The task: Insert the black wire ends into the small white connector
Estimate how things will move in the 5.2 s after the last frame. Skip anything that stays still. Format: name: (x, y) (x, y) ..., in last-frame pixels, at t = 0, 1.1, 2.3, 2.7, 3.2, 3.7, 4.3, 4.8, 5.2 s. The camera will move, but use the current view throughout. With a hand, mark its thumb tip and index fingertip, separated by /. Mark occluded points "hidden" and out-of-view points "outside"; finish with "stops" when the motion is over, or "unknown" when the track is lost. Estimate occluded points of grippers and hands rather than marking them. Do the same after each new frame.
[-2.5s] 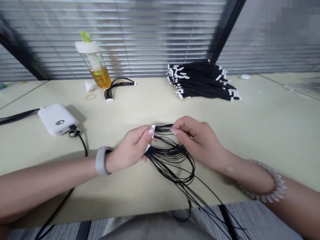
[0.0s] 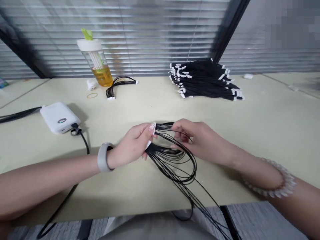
black wire harness with white connectors: (171, 151) (173, 151) (173, 150) (172, 150) (172, 150) (173, 150) (168, 136) (166, 133) (170, 143)
left hand: (157, 126)/(155, 140) (156, 124)/(154, 139) (157, 124)/(155, 139) (154, 122)/(152, 138) (155, 123)/(152, 138) (155, 124)/(153, 138) (148, 117)/(149, 130) (145, 114)/(147, 127) (151, 118)/(151, 132)
right hand: (173, 145)/(173, 137) (166, 160)/(173, 169) (170, 158)/(168, 157) (173, 156)/(169, 160) (162, 159)/(162, 160) (163, 153)/(163, 160) (173, 145)/(172, 150) (207, 118)/(205, 122) (202, 113)/(202, 93)

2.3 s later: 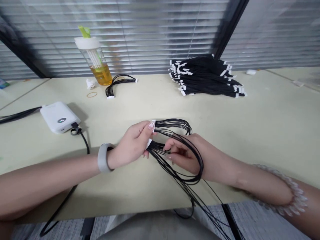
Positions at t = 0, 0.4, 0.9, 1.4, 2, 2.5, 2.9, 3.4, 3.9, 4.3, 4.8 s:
black wire harness with white connectors: (173, 149) (172, 149) (173, 149) (173, 149) (168, 135) (166, 131) (170, 142) (172, 149) (172, 150) (172, 150) (171, 152)
left hand: (156, 123)/(154, 138) (154, 120)/(151, 137) (155, 122)/(152, 137) (155, 122)/(153, 137) (147, 115)/(149, 128) (144, 112)/(146, 125) (150, 116)/(150, 131) (155, 123)/(153, 137) (156, 123)/(154, 137) (158, 123)/(155, 137) (158, 127)/(155, 140)
right hand: (170, 157)/(168, 156) (174, 155)/(169, 159) (162, 158)/(162, 160) (163, 152)/(164, 160) (173, 144)/(172, 149) (208, 116)/(207, 120) (203, 110)/(203, 89) (175, 129)/(179, 137) (174, 129)/(178, 137) (175, 128)/(181, 138) (173, 133)/(179, 144)

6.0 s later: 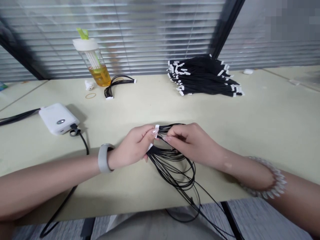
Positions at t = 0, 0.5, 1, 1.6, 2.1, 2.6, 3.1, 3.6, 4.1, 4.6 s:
black wire harness with white connectors: (172, 156) (173, 156) (170, 151) (171, 149) (171, 149) (171, 147) (172, 152) stops
left hand: (159, 131)/(154, 144) (160, 131)/(154, 144) (156, 125)/(155, 139) (155, 123)/(154, 137) (155, 122)/(153, 137) (155, 123)/(154, 137) (156, 128)/(152, 141) (158, 129)/(153, 142) (158, 130)/(153, 143) (157, 128)/(155, 141)
right hand: (166, 138)/(177, 147) (166, 137)/(175, 146) (172, 139)/(175, 139) (171, 155)/(189, 162) (168, 155)/(179, 162) (191, 135)/(190, 139) (184, 129)/(183, 95) (177, 135)/(178, 140) (175, 159)/(177, 149) outside/(247, 126)

